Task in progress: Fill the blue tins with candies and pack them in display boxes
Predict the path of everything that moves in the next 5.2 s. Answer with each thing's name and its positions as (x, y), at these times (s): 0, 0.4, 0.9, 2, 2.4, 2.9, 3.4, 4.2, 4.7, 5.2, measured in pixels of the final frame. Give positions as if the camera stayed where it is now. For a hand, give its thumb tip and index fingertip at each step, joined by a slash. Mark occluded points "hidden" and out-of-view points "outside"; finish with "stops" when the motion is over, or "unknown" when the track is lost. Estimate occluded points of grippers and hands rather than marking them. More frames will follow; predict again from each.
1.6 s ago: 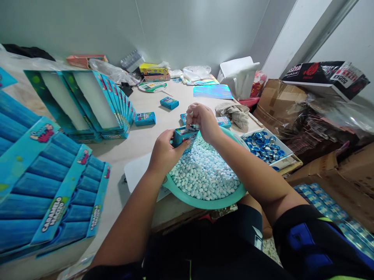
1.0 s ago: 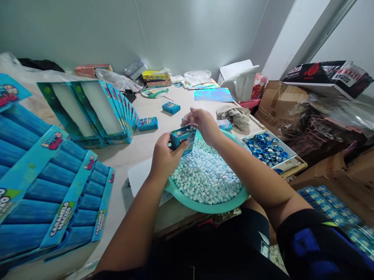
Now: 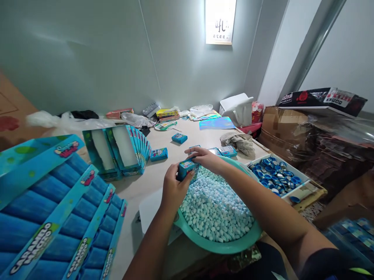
blue candy tin: (188, 167) (181, 165) (149, 195) (156, 196) (156, 196) (157, 181) (177, 172) (174, 173) (152, 190) (156, 198)
left hand: (193, 170)/(187, 167) (184, 169)/(177, 165) (154, 195)/(148, 189) (139, 191)/(131, 184) (132, 190)/(133, 187) (162, 188)/(154, 179) (174, 179)/(185, 171) (174, 182)/(180, 169) (156, 193)/(145, 186) (141, 193)/(131, 182)
right hand: (193, 163)/(186, 154) (189, 147)/(185, 154) (187, 191)/(194, 185) (198, 182)/(194, 182) (197, 180)/(194, 181) (186, 163)/(190, 175) (188, 159)/(188, 168) (185, 159)/(184, 170) (191, 187)/(194, 179) (199, 193)/(198, 188)

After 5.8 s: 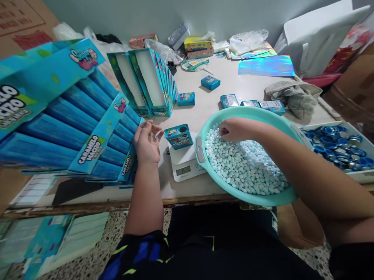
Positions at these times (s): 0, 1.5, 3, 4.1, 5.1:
left hand: (149, 122)/(150, 123) (155, 123)/(155, 125) (151, 123)/(154, 125) (156, 121)/(158, 126) (155, 123)/(157, 124)
right hand: (227, 139)/(227, 140) (185, 127)/(178, 127) (161, 165)/(155, 180) (214, 138)/(221, 137) (216, 138)/(214, 136)

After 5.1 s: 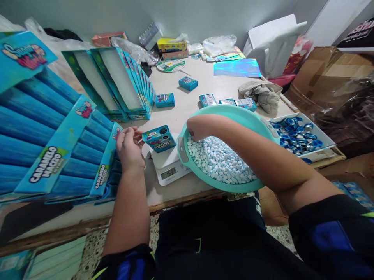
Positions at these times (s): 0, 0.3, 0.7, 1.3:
right hand: (198, 137)/(196, 136) (203, 140)/(203, 140) unknown

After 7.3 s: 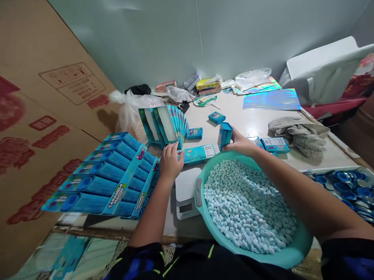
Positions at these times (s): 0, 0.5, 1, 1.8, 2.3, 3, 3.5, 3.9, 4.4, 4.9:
blue candy tin: hidden (170, 156) (175, 155) (185, 153) stops
stack of blue display boxes: (114, 179) (114, 179) (114, 179) (114, 179) (114, 179) (111, 185) (99, 190) (93, 192) stops
left hand: (182, 151)/(177, 142) (181, 164)/(175, 158) (175, 149)/(164, 147) (185, 147)/(184, 143) (124, 211)/(83, 220) (147, 211)/(119, 211) (140, 210)/(109, 220) (159, 210)/(148, 219) (151, 148)/(127, 146) (153, 153)/(137, 156)

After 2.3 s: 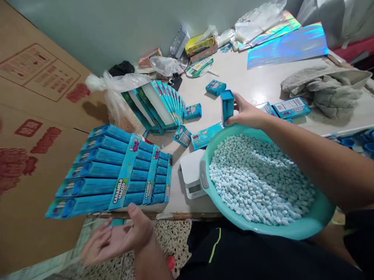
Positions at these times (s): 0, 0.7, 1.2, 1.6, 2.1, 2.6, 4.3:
stack of blue display boxes: (117, 173) (114, 181) (105, 186) (100, 188) stops
left hand: (135, 201)/(98, 214) (158, 195)/(132, 199) (151, 195)/(126, 207) (167, 196)/(157, 205) (147, 136)/(119, 139) (151, 141)/(136, 146) unknown

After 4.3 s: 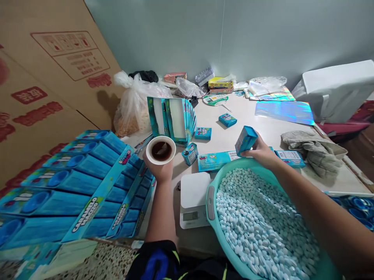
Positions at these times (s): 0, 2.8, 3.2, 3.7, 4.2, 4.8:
right hand: (239, 153)/(244, 133) (244, 153)/(245, 126) (242, 152)/(244, 124) (242, 152)/(244, 125) stops

